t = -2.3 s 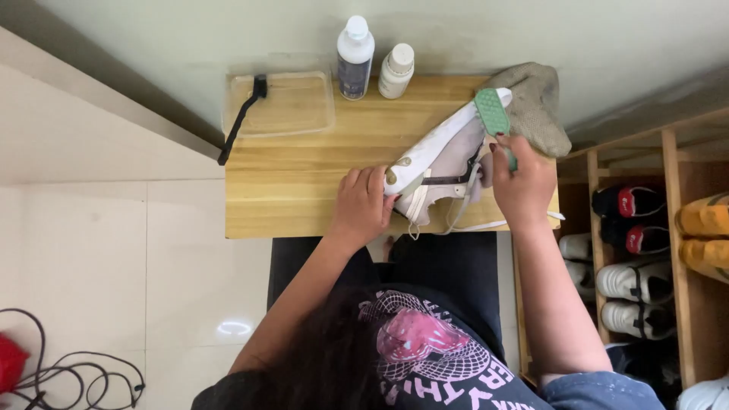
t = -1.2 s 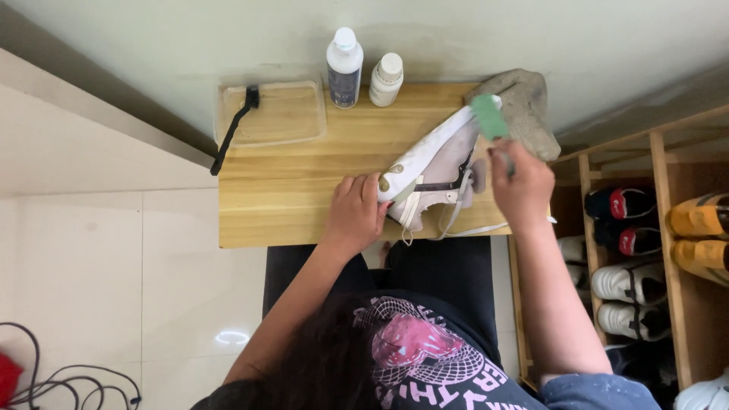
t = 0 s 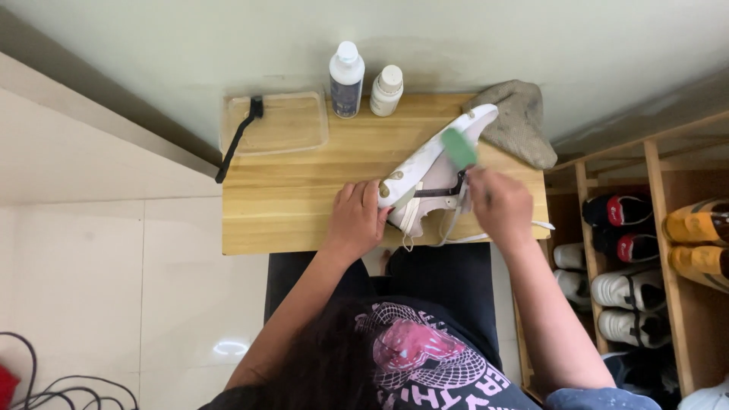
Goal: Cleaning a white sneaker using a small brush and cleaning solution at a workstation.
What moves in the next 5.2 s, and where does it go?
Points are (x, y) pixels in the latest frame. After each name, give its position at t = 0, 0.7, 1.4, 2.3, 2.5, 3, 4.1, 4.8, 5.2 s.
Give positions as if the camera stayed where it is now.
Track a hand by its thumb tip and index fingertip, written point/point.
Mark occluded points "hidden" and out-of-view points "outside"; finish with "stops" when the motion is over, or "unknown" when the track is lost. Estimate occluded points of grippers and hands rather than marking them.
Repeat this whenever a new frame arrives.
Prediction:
green scrub brush: (465, 157) (487, 143) (457, 161) (459, 158) (465, 151) (490, 138) (485, 136) (464, 151) (490, 138)
right hand: (470, 179)/(474, 184) (487, 166)/(488, 160) (461, 183)/(463, 181) (462, 178)/(465, 179) (466, 176)/(471, 178) (488, 162)/(490, 159) (486, 159)/(487, 154) (468, 173)/(468, 172) (492, 162)/(492, 157)

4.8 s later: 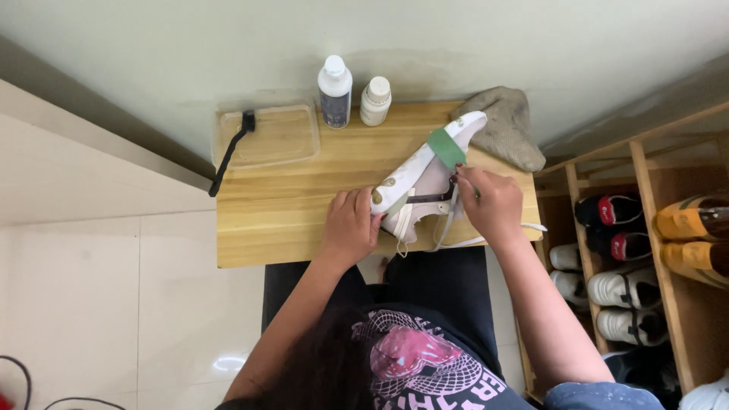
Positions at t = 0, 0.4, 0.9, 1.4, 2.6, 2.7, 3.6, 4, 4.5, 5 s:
green scrub brush: (453, 157) (478, 143) (455, 158) (461, 157) (459, 159) (464, 158) (489, 140) (487, 138) (485, 141) (493, 140)
right hand: (458, 178)/(458, 177) (481, 167)/(481, 161) (460, 180)/(462, 178) (462, 179)/(463, 177) (457, 183)/(461, 177) (467, 181)/(470, 176) (484, 164)/(489, 154) (488, 162)/(493, 151) (485, 163)/(492, 154) (491, 159)/(494, 151)

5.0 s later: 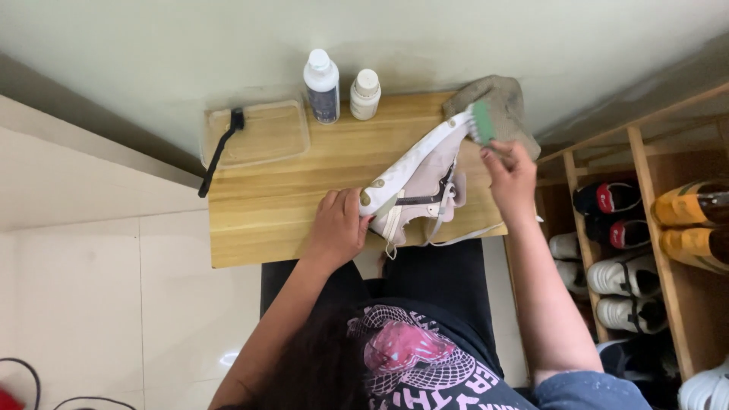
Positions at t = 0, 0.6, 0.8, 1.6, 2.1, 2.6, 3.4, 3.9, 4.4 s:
green scrub brush: (486, 132) (467, 144) (483, 137) (493, 131) (490, 124) (491, 129) (495, 130) (497, 136) (496, 142)
right hand: (485, 151)/(488, 143) (464, 164)/(470, 153) (477, 161)/(483, 149) (493, 146)/(496, 139) (497, 139)/(499, 134) (498, 143)/(500, 137) (498, 144)/(502, 137) (498, 153)/(501, 143) (496, 160)/(501, 153)

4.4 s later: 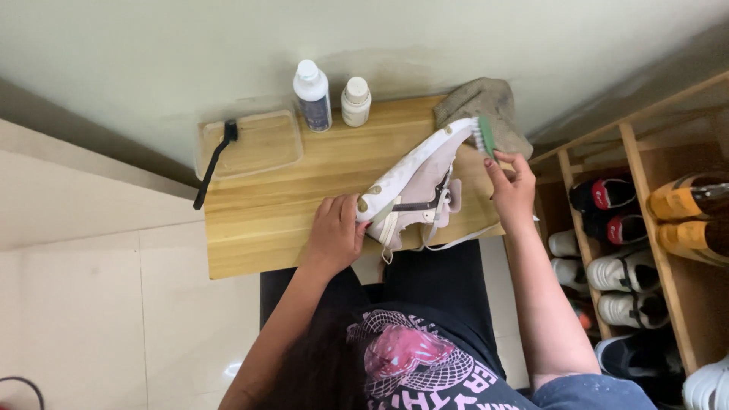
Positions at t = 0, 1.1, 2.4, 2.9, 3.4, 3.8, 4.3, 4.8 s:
green scrub brush: (487, 143) (479, 155) (484, 123) (486, 118) (478, 122) (466, 135) (469, 135) (445, 153)
right hand: (489, 162)/(493, 154) (481, 179)/(484, 166) (484, 145)/(488, 133) (488, 138)/(491, 128) (477, 143)/(483, 130) (470, 162)/(473, 147) (474, 157)/(471, 150) (455, 171)/(455, 175)

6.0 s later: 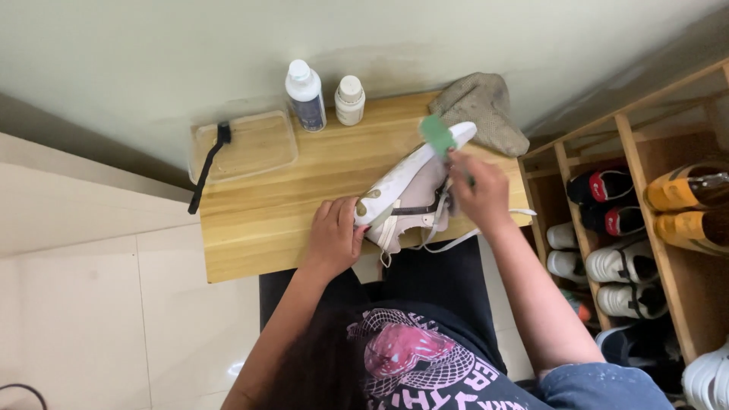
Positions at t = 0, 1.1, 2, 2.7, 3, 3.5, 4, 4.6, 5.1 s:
green scrub brush: (444, 146) (462, 134) (471, 131) (440, 149) (443, 149) (461, 136) (463, 135) (452, 144) (471, 142)
right hand: (446, 169)/(448, 166) (462, 153)/(461, 156) (466, 152)/(469, 147) (446, 169)/(447, 162) (445, 167)/(446, 162) (462, 155)/(462, 150) (464, 156)/(464, 149) (451, 167)/(452, 155) (479, 156)/(477, 143)

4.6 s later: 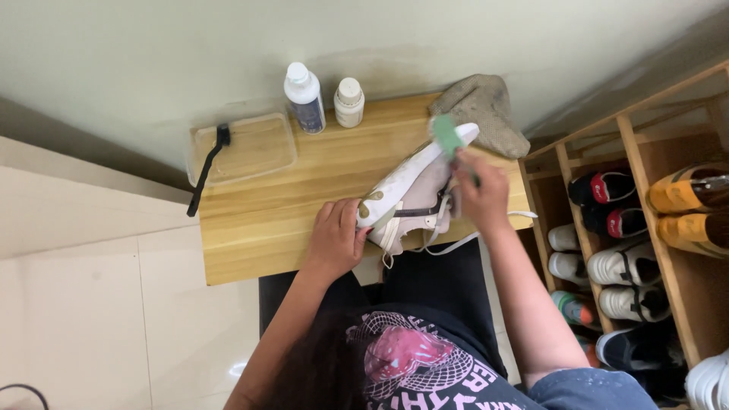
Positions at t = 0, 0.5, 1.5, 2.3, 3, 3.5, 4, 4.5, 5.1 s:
green scrub brush: (452, 146) (471, 144) (457, 159) (438, 166) (465, 142) (445, 166) (453, 148) (464, 140) (460, 141)
white and pale pink sneaker: (413, 194) (407, 200) (402, 201) (399, 199) (401, 198) (400, 202) (400, 198) stops
left hand: (369, 228)/(360, 199) (360, 228)/(351, 197) (351, 235)/(342, 203) stops
right hand: (451, 169)/(452, 157) (479, 157)/(477, 145) (464, 164)/(469, 159) (445, 170)/(451, 166) (468, 153)/(475, 148) (449, 175)/(452, 169) (454, 156)/(459, 151) (465, 152)/(472, 146) (465, 149)/(466, 146)

